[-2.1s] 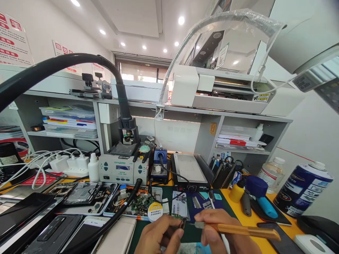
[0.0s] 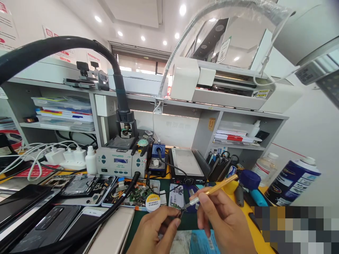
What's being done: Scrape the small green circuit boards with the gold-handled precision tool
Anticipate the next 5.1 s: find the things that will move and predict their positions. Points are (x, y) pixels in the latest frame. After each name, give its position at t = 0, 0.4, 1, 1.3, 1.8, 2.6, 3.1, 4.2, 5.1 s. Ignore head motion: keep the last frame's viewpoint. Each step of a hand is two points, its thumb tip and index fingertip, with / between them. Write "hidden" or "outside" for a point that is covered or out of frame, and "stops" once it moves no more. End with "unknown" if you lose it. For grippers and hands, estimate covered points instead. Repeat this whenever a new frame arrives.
gold-handled precision knife: (212, 190) (208, 189) (214, 192) (220, 199) (225, 223) (216, 197) (216, 203) (220, 196) (216, 195)
small green circuit board: (180, 213) (179, 213) (180, 212) (180, 212) (180, 211) (179, 203) (177, 207) (182, 208) (182, 209)
left hand: (179, 219)/(182, 220) (179, 219)/(183, 219) (179, 218)/(183, 221) (179, 219)/(183, 220) (179, 221)/(182, 219) (177, 219)/(182, 221) (179, 217)/(180, 226) (179, 212)/(177, 229) (178, 214)/(178, 230)
right hand: (200, 190)/(196, 196) (199, 188)/(195, 197) (203, 190)/(198, 196) (204, 199)/(198, 199) (200, 217)/(196, 208) (201, 198)/(197, 198) (199, 205)/(191, 202) (202, 199)/(198, 195) (200, 198)/(197, 198)

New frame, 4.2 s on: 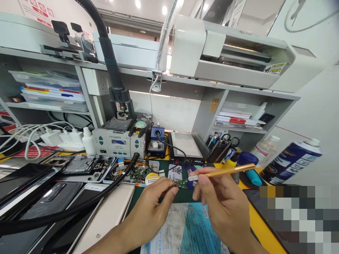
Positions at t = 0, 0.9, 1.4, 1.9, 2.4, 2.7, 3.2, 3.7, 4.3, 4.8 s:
gold-handled precision knife: (220, 173) (216, 172) (216, 177) (212, 181) (215, 182) (213, 182) (220, 177) (219, 175) (218, 175) (214, 168)
right hand: (201, 176)/(197, 172) (198, 175)/(195, 175) (196, 180)/(192, 177) (192, 185)/(189, 182) (194, 186)/(190, 181) (192, 185)/(188, 180) (203, 181)/(198, 178) (202, 179)/(197, 177) (201, 179)/(197, 178) (202, 170)/(199, 173)

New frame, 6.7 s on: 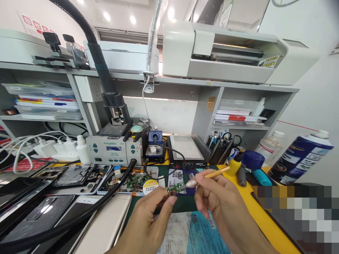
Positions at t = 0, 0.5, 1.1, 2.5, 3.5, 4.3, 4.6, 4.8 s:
gold-handled precision knife: (207, 177) (204, 178) (201, 176) (203, 175) (204, 173) (203, 180) (199, 195) (196, 200)
small green circuit board: (175, 188) (175, 188) (175, 189) (175, 189) (177, 190) (196, 228) (196, 228) (195, 214)
left hand: (173, 197)/(173, 210) (173, 199)/(174, 212) (173, 199)/(176, 212) (174, 199)/(176, 212) (174, 199)/(177, 214) (175, 200)/(183, 194) (174, 201)/(180, 193) (174, 198)/(179, 193)
right hand: (196, 171)/(198, 180) (194, 171)/(196, 181) (193, 171)/(196, 183) (194, 172)/(195, 177) (197, 169)/(198, 176) (197, 181)/(193, 192) (198, 232)/(199, 209) (195, 236)/(200, 217)

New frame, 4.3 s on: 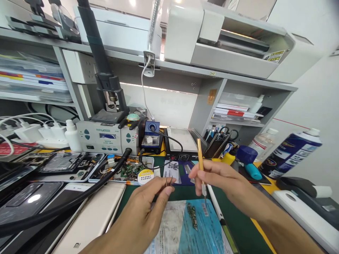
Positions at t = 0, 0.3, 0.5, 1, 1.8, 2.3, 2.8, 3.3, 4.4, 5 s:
gold-handled precision knife: (202, 169) (195, 185) (192, 189) (198, 173) (194, 168) (181, 182) (196, 178) (198, 177) (198, 181) (198, 181)
small green circuit board: (192, 216) (192, 216) (192, 202) (195, 197) (183, 185) (175, 203) (175, 212) (172, 208) (167, 209) (168, 207)
left hand: (172, 189)/(180, 183) (171, 189)/(177, 182) (171, 187)/(176, 182) (158, 174)/(157, 181) (163, 195)/(167, 192) (168, 203)/(172, 208) (165, 210)/(170, 221) (160, 209)/(170, 216) (155, 210)/(166, 209) (156, 210)/(166, 213)
right hand: (196, 170)/(191, 181) (194, 219)/(194, 198) (190, 223)/(195, 205) (188, 184)/(203, 192) (186, 176)/(188, 184) (174, 187)/(181, 197) (192, 165)/(186, 184) (184, 179)/(188, 195) (182, 183)/(186, 200) (185, 182)/(188, 200)

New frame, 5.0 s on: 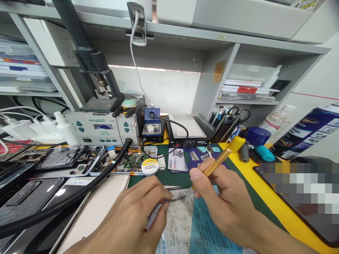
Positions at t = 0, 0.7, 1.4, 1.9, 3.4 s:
gold-handled precision knife: (210, 170) (215, 167) (192, 182) (190, 186) (221, 190)
left hand: (163, 201)/(174, 204) (164, 200)/(172, 206) (159, 201)/(170, 202) (162, 204)/(171, 201) (161, 206)/(166, 217)
right hand: (194, 172)/(199, 191) (204, 161)/(207, 181) (184, 208)/(184, 196) (184, 202)/(191, 206) (192, 191)/(192, 206)

